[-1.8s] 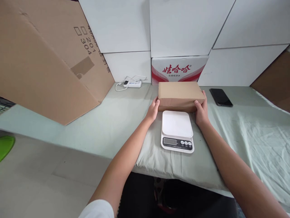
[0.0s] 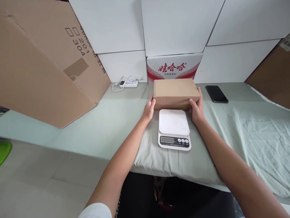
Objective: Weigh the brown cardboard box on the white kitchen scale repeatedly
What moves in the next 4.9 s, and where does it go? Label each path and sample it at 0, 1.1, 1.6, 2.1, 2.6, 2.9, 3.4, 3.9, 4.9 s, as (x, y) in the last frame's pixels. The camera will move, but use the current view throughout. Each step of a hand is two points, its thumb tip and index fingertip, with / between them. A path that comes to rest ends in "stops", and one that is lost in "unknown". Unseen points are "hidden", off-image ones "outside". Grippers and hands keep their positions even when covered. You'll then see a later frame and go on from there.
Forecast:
small brown cardboard box: (175, 94) (177, 92) (182, 93) (184, 109) (183, 109) (183, 110) (183, 110) (183, 110) (177, 86)
left hand: (155, 96)/(157, 92) (155, 96)/(156, 90) (152, 105)/(156, 94) (146, 120)/(158, 109) (145, 120)/(155, 108) (134, 115)/(144, 104) (134, 115)/(144, 104) (135, 115)/(145, 104) (151, 92)/(156, 88)
right hand: (188, 99)/(195, 86) (189, 100)/(197, 85) (198, 105)/(209, 88) (202, 121)/(213, 104) (204, 122)/(214, 104) (232, 117)/(234, 105) (232, 115)/(228, 106) (228, 114)/(223, 105) (195, 92)/(200, 80)

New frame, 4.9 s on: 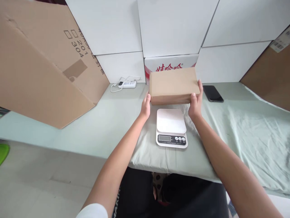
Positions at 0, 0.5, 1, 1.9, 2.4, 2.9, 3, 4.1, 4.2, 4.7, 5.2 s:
small brown cardboard box: (174, 86) (175, 92) (174, 94) (174, 94) (174, 94) (174, 94) (174, 94) (179, 88) (180, 94) (179, 109) (180, 109)
left hand: (148, 92)/(154, 88) (151, 95)/(156, 92) stops
right hand: (191, 92)/(196, 80) (191, 96)/(193, 85) (190, 95)/(192, 86) (190, 96)/(192, 87) (190, 96)/(193, 87) (190, 96)/(194, 88) (189, 96)/(193, 88) (200, 97)/(204, 81) (202, 102)/(208, 85) (204, 118)/(206, 102) (206, 118)/(206, 102)

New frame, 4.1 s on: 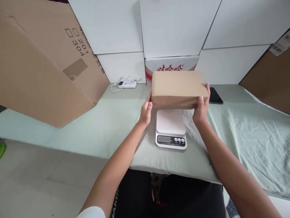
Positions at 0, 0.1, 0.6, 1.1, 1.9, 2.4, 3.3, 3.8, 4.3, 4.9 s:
small brown cardboard box: (179, 90) (180, 95) (179, 110) (179, 110) (179, 111) (179, 111) (179, 111) (179, 111) (178, 110) (174, 85)
left hand: (151, 100)/(155, 90) (150, 106)/(155, 96) (144, 122)/(154, 110) (145, 123)/(155, 113) (136, 119)/(143, 106) (136, 118)/(144, 106) (140, 118)/(146, 106) (142, 118)/(148, 107) (148, 119)/(154, 109) (147, 91)/(154, 88)
right hand: (199, 99)/(204, 83) (202, 103)/(207, 87) (204, 119)/(205, 103) (205, 120)/(205, 103) (223, 117)/(217, 105) (219, 114)/(208, 107) (217, 112)/(203, 111) unknown

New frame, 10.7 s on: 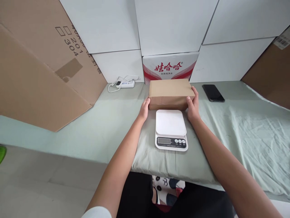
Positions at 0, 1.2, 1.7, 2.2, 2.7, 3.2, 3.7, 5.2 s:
small brown cardboard box: (171, 94) (179, 110) stops
left hand: (150, 96)/(155, 94) (146, 120)/(154, 111) (141, 119)/(148, 108) (144, 121)/(153, 110) (139, 119)/(144, 106) (140, 119)/(146, 107) (143, 118)/(148, 106) (148, 120)/(153, 106)
right hand: (186, 98)/(190, 87) (199, 123)/(211, 101) (209, 125)/(217, 102) (209, 123)/(209, 102) (218, 119)/(216, 100) (220, 120)/(214, 102) (220, 119)/(214, 102) unknown

